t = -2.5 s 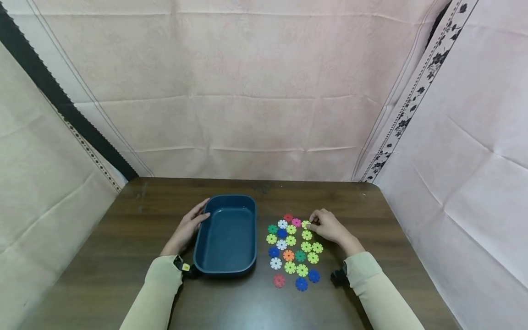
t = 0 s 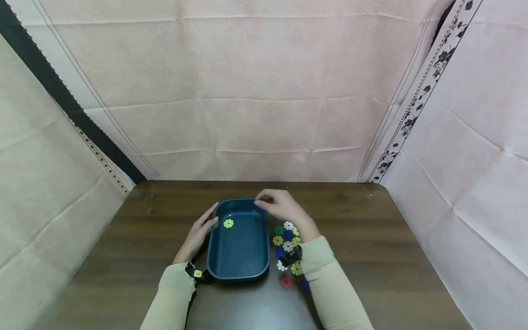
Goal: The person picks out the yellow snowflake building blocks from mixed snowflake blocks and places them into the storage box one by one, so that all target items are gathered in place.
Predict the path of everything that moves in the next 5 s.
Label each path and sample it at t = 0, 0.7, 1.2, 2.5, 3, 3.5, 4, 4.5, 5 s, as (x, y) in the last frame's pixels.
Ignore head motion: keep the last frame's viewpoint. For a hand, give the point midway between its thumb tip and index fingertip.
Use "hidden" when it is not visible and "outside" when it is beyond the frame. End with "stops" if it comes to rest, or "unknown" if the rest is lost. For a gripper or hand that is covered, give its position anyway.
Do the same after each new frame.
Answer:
yellow snowflake block: (313, 236) (313, 236) (313, 235) (311, 219) (260, 212) (243, 219) stops
right hand: (254, 203) (314, 227) (312, 233) (308, 216) (259, 208) (240, 215) (239, 216) (239, 211) (252, 207)

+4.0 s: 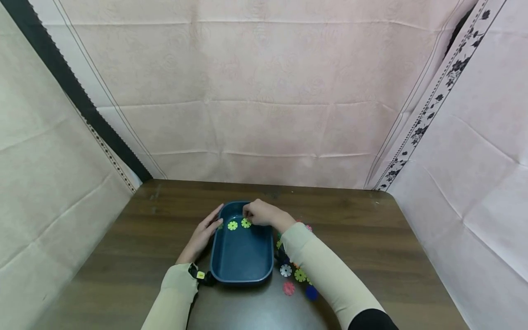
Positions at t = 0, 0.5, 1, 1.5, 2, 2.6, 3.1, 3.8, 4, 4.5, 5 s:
yellow snowflake block: (317, 254) (317, 254) (317, 254) (317, 254) (317, 254) (317, 252) (317, 255) (312, 242) (297, 233) (255, 222) (257, 224)
right hand: (243, 218) (243, 214) (257, 210) (298, 222) (313, 251) (315, 252) (315, 253) (310, 239) (295, 230) (252, 218) (251, 220)

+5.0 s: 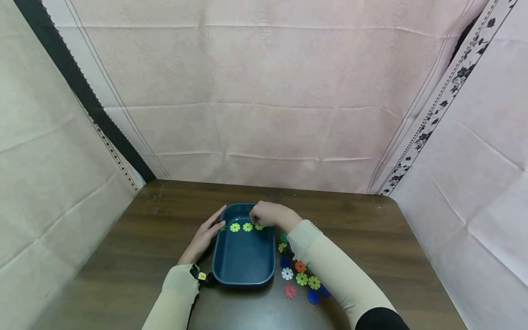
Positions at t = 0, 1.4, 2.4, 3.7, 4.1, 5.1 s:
yellow snowflake block: (304, 240) (304, 240) (304, 240) (306, 239) (307, 238) (247, 234)
right hand: (254, 223) (265, 213) (309, 238) (305, 240) (306, 237) (245, 232)

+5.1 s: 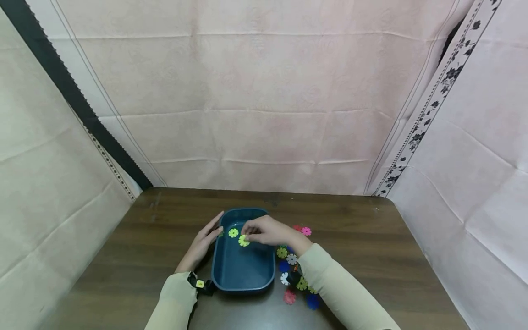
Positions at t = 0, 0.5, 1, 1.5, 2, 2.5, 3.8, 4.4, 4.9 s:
yellow snowflake block: (244, 240) (233, 245) stops
yellow snowflake block: (329, 264) (329, 264) (329, 264) (329, 264) (329, 264) (329, 264) (328, 262) (329, 259) (331, 253)
right hand: (242, 238) (232, 242) (230, 241) (233, 246) (247, 247) (297, 244) (328, 260) (328, 259) (330, 251)

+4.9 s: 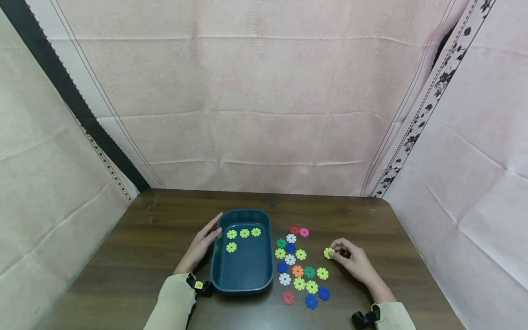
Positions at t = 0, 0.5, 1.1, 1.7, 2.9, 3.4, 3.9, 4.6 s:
yellow snowflake block: (329, 253) (314, 251) (287, 242) (253, 240) (246, 246) stops
right hand: (328, 251) (314, 248) (286, 240) (250, 237) (245, 232) (258, 225) (276, 231) (277, 252)

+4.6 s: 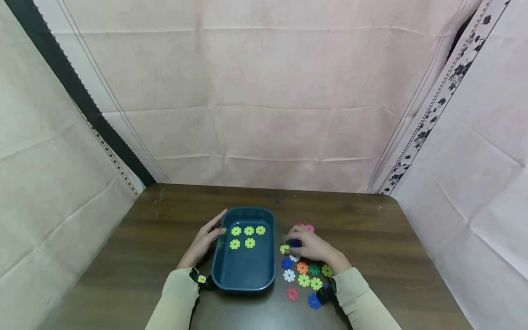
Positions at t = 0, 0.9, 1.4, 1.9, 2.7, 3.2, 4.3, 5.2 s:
yellow snowflake block: (285, 248) (285, 247) (285, 243) (286, 240) (280, 233) (265, 234) (261, 246) (261, 246)
right hand: (282, 249) (284, 247) (285, 241) (286, 239) (279, 230) (262, 231) (252, 238) (250, 235)

